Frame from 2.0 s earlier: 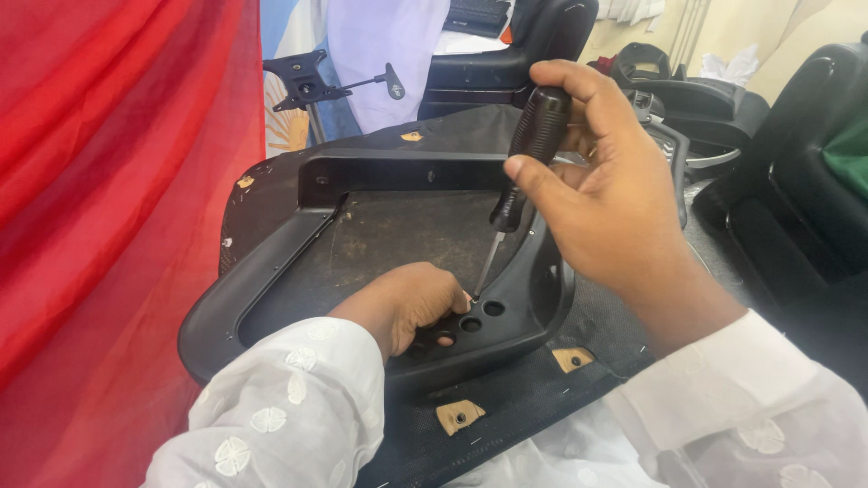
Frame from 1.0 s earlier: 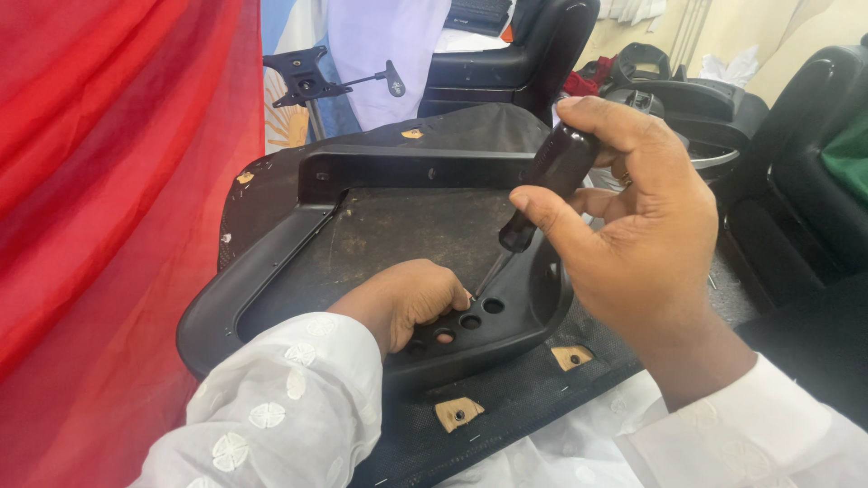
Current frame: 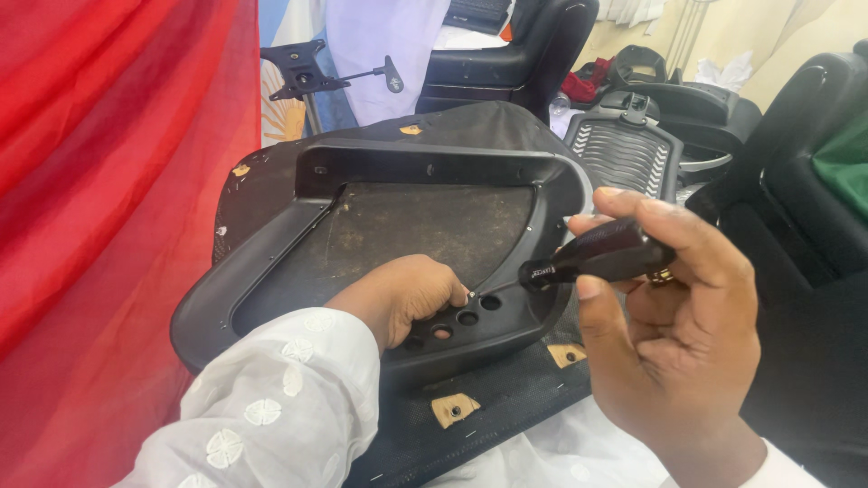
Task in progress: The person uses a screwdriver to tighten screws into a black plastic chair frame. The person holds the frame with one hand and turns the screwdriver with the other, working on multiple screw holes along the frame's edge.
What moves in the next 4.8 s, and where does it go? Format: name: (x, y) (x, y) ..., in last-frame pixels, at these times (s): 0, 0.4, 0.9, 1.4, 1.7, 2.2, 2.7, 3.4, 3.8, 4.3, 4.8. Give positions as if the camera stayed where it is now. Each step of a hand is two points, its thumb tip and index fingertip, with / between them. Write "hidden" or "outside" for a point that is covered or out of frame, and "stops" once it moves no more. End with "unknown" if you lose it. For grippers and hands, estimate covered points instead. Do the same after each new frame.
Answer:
black-handled screwdriver: (567, 266) (541, 236) (534, 230) (527, 221) (506, 194) (518, 193) (533, 200) (592, 208) (574, 211) (548, 241) (563, 239)
black plastic chair armrest frame: (411, 167) (411, 167) (408, 167) (409, 168) (409, 167) (410, 167) (412, 171) (426, 174) (422, 179) (432, 190) (432, 192)
left hand: (465, 300)/(475, 304) (464, 299)/(474, 305) (465, 300)/(476, 306) (466, 299)/(476, 307) (466, 299)/(475, 305) (466, 299)/(478, 306) (473, 301)/(472, 295) (436, 252)/(447, 253) (491, 288)/(471, 303) (499, 309)/(479, 311) (514, 309)/(483, 306)
right hand: (577, 286)/(642, 213) (554, 244)/(595, 169) (550, 236)/(585, 150) (528, 219)/(560, 126) (488, 200)/(516, 108) (503, 209)/(517, 100) (541, 197)/(569, 88) (637, 175)/(666, 156) (612, 195)/(651, 171) (578, 229)/(630, 208) (594, 231)/(654, 204)

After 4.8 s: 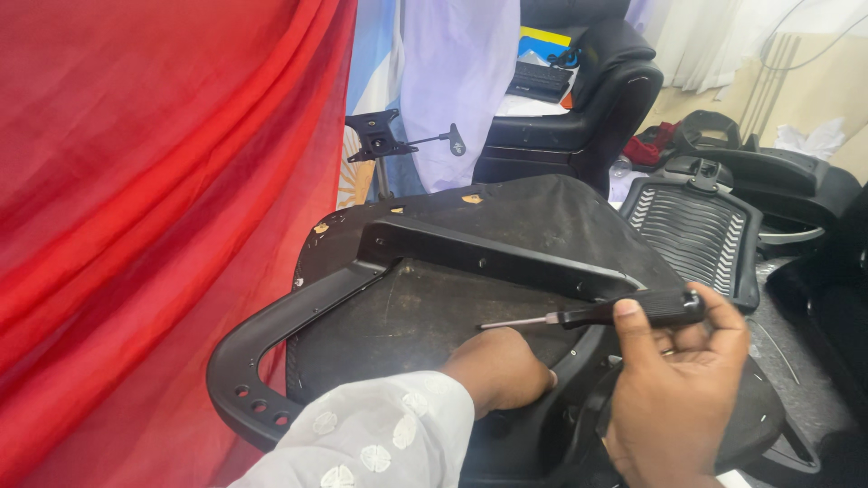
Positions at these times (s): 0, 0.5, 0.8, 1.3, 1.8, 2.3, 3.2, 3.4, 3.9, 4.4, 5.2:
black-handled screwdriver: (597, 314) (635, 307) (643, 298) (623, 290) (614, 289) (609, 281) (593, 272) (594, 269) (587, 272) (593, 269) (601, 274)
black plastic chair armrest frame: (471, 258) (457, 261) stops
left hand: (546, 378)/(516, 369) (560, 364)/(514, 381) (549, 373)/(519, 373) (538, 375)/(522, 375) (536, 374)/(524, 376) (536, 374)/(523, 379) (539, 378)/(525, 377) (541, 377)/(525, 379) (540, 377)/(523, 379) (551, 359)/(527, 337) (566, 345)/(563, 351)
right hand: (628, 310)/(691, 287) (661, 295)/(718, 247) (657, 285)/(719, 227) (637, 264)/(696, 199) (616, 268)/(680, 212) (635, 268)/(657, 203) (603, 245)/(618, 183) (597, 239)/(633, 194) (611, 237)/(627, 191) (616, 238)/(629, 191) (595, 248)/(634, 205)

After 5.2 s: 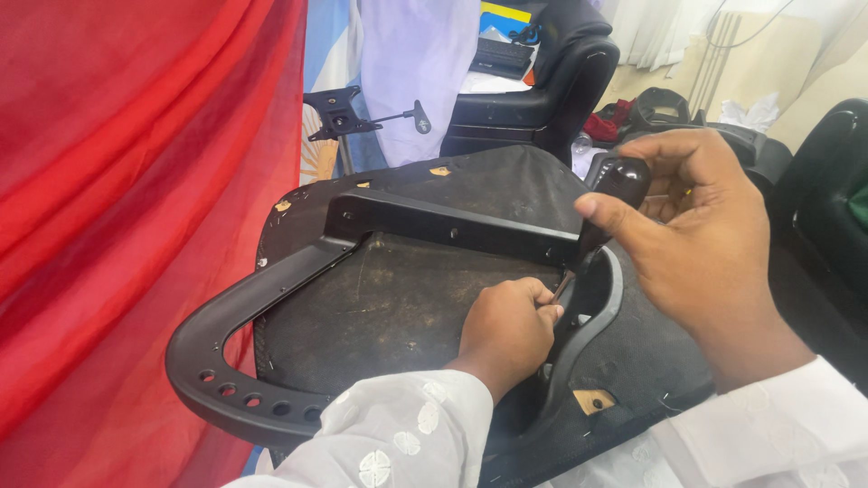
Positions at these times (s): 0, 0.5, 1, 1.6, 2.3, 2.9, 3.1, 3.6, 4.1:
left hand: (559, 306)/(555, 313) (561, 309)/(547, 320) (558, 308)/(546, 320) (559, 307)/(550, 321) (548, 320)/(555, 297) (555, 311)/(548, 303) stops
right hand: (591, 201)/(629, 155) (603, 197)/(629, 148) (594, 195)/(612, 126) (582, 210)/(614, 141) (612, 200)/(630, 129) (619, 210)/(635, 115) (599, 209)/(620, 127) (609, 208)/(629, 134) (620, 207)/(638, 143)

